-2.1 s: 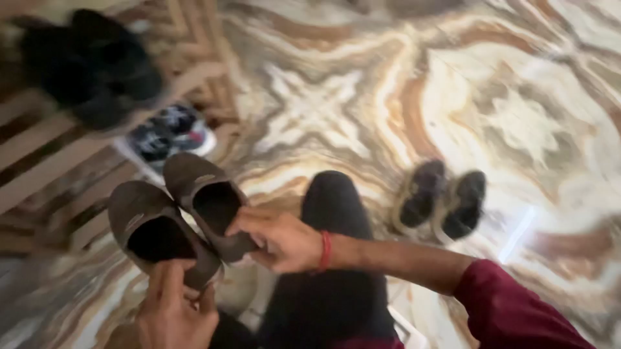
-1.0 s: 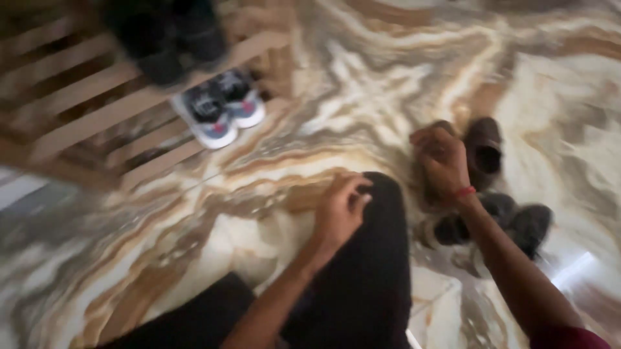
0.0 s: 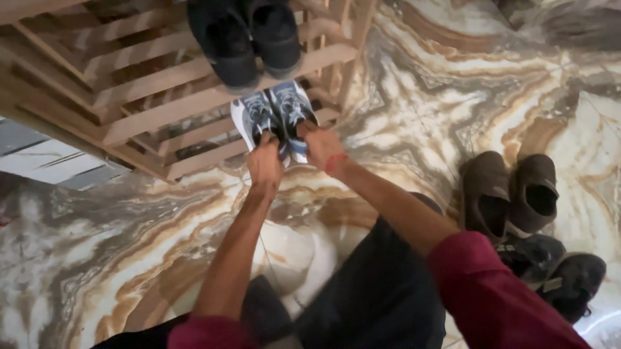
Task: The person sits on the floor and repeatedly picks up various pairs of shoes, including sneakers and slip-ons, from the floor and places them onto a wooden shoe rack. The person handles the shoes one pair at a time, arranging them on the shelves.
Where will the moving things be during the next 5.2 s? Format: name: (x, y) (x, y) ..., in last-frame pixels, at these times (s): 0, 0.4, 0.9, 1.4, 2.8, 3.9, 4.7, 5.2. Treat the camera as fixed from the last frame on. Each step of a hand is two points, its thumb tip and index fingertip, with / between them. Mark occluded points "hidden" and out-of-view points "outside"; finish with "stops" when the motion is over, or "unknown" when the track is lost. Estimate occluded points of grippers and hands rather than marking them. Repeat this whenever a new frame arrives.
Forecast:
blue and white sneaker: (258, 121) (312, 160) (525, 181) (578, 218) stops
blue and white sneaker: (294, 114) (369, 154) outside outside stops
plain black lace-up shoe: (223, 44) (223, 44) hidden hidden (291, 128) (488, 186) stops
plain black lace-up shoe: (275, 35) (275, 35) hidden hidden (345, 114) (566, 203) stops
black sneaker with white stripes: (529, 256) (529, 256) (529, 256) (529, 256) (529, 256) (529, 256) (529, 256) (544, 293)
black sneaker with white stripes: (571, 286) (571, 286) (571, 286) (571, 286) (571, 286) (571, 286) (571, 286) outside
left hand: (273, 157)/(278, 142) (330, 199)/(328, 176) (560, 249)/(584, 234) (506, 266)/(522, 254) (342, 198)/(343, 170) (503, 341)/(514, 326) (511, 325)/(535, 303) (523, 315)/(528, 312)
right hand: (307, 151)/(301, 135) (369, 188)/(369, 161) (606, 271)/outside (548, 252)/(556, 244) (370, 184)/(367, 155) (480, 290)/(495, 273) (554, 335)/(589, 327) outside

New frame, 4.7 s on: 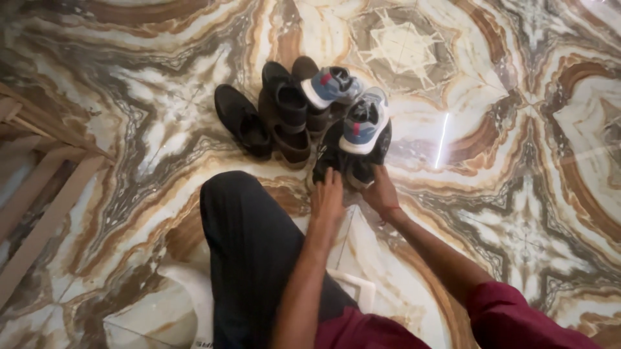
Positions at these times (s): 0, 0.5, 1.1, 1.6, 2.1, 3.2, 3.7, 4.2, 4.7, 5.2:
brown slip-on loafer: (289, 138) (289, 138) (289, 138) (289, 138) (289, 138) (278, 124) (294, 136) (222, 127) (159, 167) outside
brown slip-on loafer: (307, 82) (307, 82) (307, 82) (307, 82) (307, 82) (302, 98) (320, 108) (301, 80) (236, 112) (71, 305)
black sneaker with white stripes: (330, 157) (314, 172) (330, 200) (379, 209) (382, 205) (363, 227) stops
black sneaker with white stripes: (369, 160) (389, 174) (395, 196) (415, 214) (419, 197) (406, 222) (406, 222) (406, 222) (406, 222) hidden
left hand: (335, 202)/(335, 174) (327, 194)/(328, 188) (357, 241)/(356, 232) (382, 260)/(390, 255) (368, 248)/(365, 243) (309, 149)/(300, 143) (310, 151)/(283, 138) (265, 204)/(262, 196) (233, 250)/(227, 244) outside
right hand: (358, 184)/(367, 161) (383, 196)/(392, 184) (386, 225)/(397, 214) (405, 241)/(412, 233) (398, 216)/(404, 205) (305, 123)/(312, 106) (325, 102)/(326, 101) (311, 157)/(318, 154) (257, 204)/(257, 207) (100, 331)/(100, 314)

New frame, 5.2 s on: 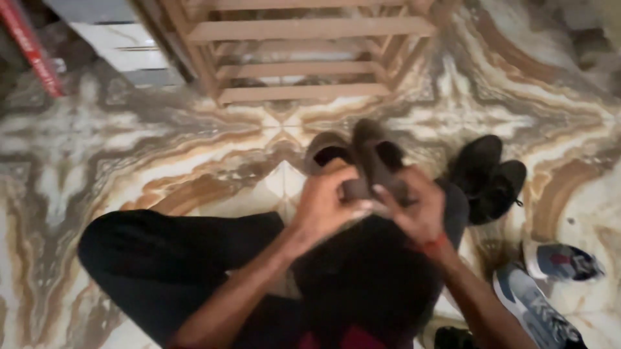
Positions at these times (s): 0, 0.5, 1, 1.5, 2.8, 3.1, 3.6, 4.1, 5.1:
brown slip-on loafer: (331, 160) (264, 145) (273, 133) (279, 117) (245, 97) (228, 64) (226, 58) (226, 55) (242, 76)
brown slip-on loafer: (379, 161) (299, 138) (309, 130) (329, 117) (286, 94) (270, 64) (264, 59) (260, 59) (276, 70)
left hand: (368, 206)/(360, 180) (276, 196)/(279, 186) (279, 193)/(281, 189) (287, 188)/(288, 177) (256, 158)/(255, 152) (235, 108)/(239, 104) (245, 93)/(237, 85) (236, 95)/(233, 83) (473, 205)/(481, 184)
right hand: (379, 191)/(392, 185) (302, 190)/(303, 173) (306, 186)/(304, 181) (316, 187)/(310, 174) (294, 156)/(291, 142) (271, 109)/(271, 96) (259, 90)/(261, 81) (258, 93)/(256, 75) (492, 241)/(514, 229)

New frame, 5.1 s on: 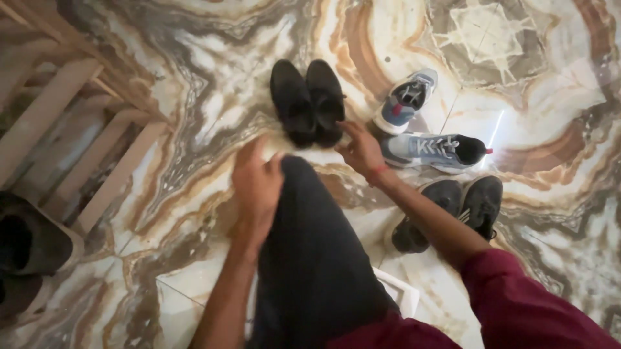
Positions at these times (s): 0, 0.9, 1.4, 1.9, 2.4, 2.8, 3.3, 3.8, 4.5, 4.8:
plain black lace-up shoe: (292, 102) (299, 127) (299, 122) (247, 87) (89, 257) (70, 310) (83, 283) (54, 209) (44, 199) (44, 196)
plain black lace-up shoe: (325, 101) (336, 124) (333, 117) (300, 70) (163, 162) (126, 233) (137, 220) (101, 163) (84, 163) (52, 161)
left hand: (280, 157)/(264, 137) (325, 161)/(320, 160) (336, 162)/(327, 149) (290, 162)/(287, 143) (194, 305)/(176, 294) (176, 336)/(154, 324) (184, 308)/(164, 292) (122, 231)/(114, 214) (95, 202)/(79, 193) (87, 209)/(67, 197)
right hand: (336, 147)/(336, 122) (341, 167)/(344, 163) (343, 163)/(346, 150) (306, 154)/(310, 137) (199, 255)/(179, 246) (178, 301)/(165, 298) (191, 280)/(175, 276) (149, 206)/(135, 189) (114, 180)/(95, 168) (116, 190)/(67, 166)

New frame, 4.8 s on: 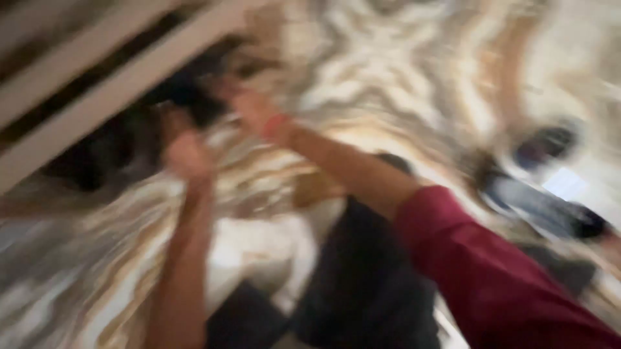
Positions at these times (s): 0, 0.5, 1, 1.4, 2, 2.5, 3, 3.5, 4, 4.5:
black sneaker with white stripes: (497, 271) (497, 271) (483, 271) (483, 244) (458, 234) (507, 235) (426, 173) (76, 136) outside outside
black sneaker with white stripes: (572, 302) (572, 302) (572, 302) (572, 302) (557, 303) (589, 298) (518, 211) (156, 136) outside outside
left hand: (190, 127)/(178, 107) (338, 213)/(331, 196) (440, 263)/(440, 257) (488, 304)/(496, 284) (460, 282)/(449, 274) (498, 310)/(500, 303) (430, 326)/(438, 314) (155, 266)/(151, 233) outside outside
right hand: (230, 123)/(203, 81) (483, 207)/(495, 190) (489, 294)/(518, 270) (537, 293)/(551, 284) (521, 327)/(538, 324) (537, 341)/(551, 336) (467, 317)/(475, 312) (217, 232)/(200, 218) (17, 120)/outside outside

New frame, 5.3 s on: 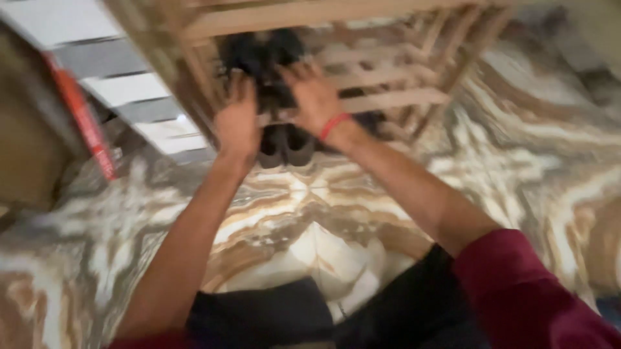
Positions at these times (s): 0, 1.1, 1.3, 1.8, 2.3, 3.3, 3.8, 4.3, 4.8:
blue and white sneaker: hidden outside outside outside outside outside outside (606, 253) (370, 110)
blue and white sneaker: outside outside outside outside outside outside outside outside (433, 84)
black sneaker with white stripes: (243, 60) hidden hidden hidden hidden hidden hidden (237, 84) (237, 84)
black sneaker with white stripes: (283, 53) hidden hidden hidden hidden hidden hidden (285, 76) (285, 76)
left hand: (247, 116)/(249, 83) outside outside outside outside outside outside outside/(555, 347) (376, 175)/(387, 160)
right hand: (282, 116)/(281, 67) outside outside outside outside outside outside outside (439, 162)/(435, 150)

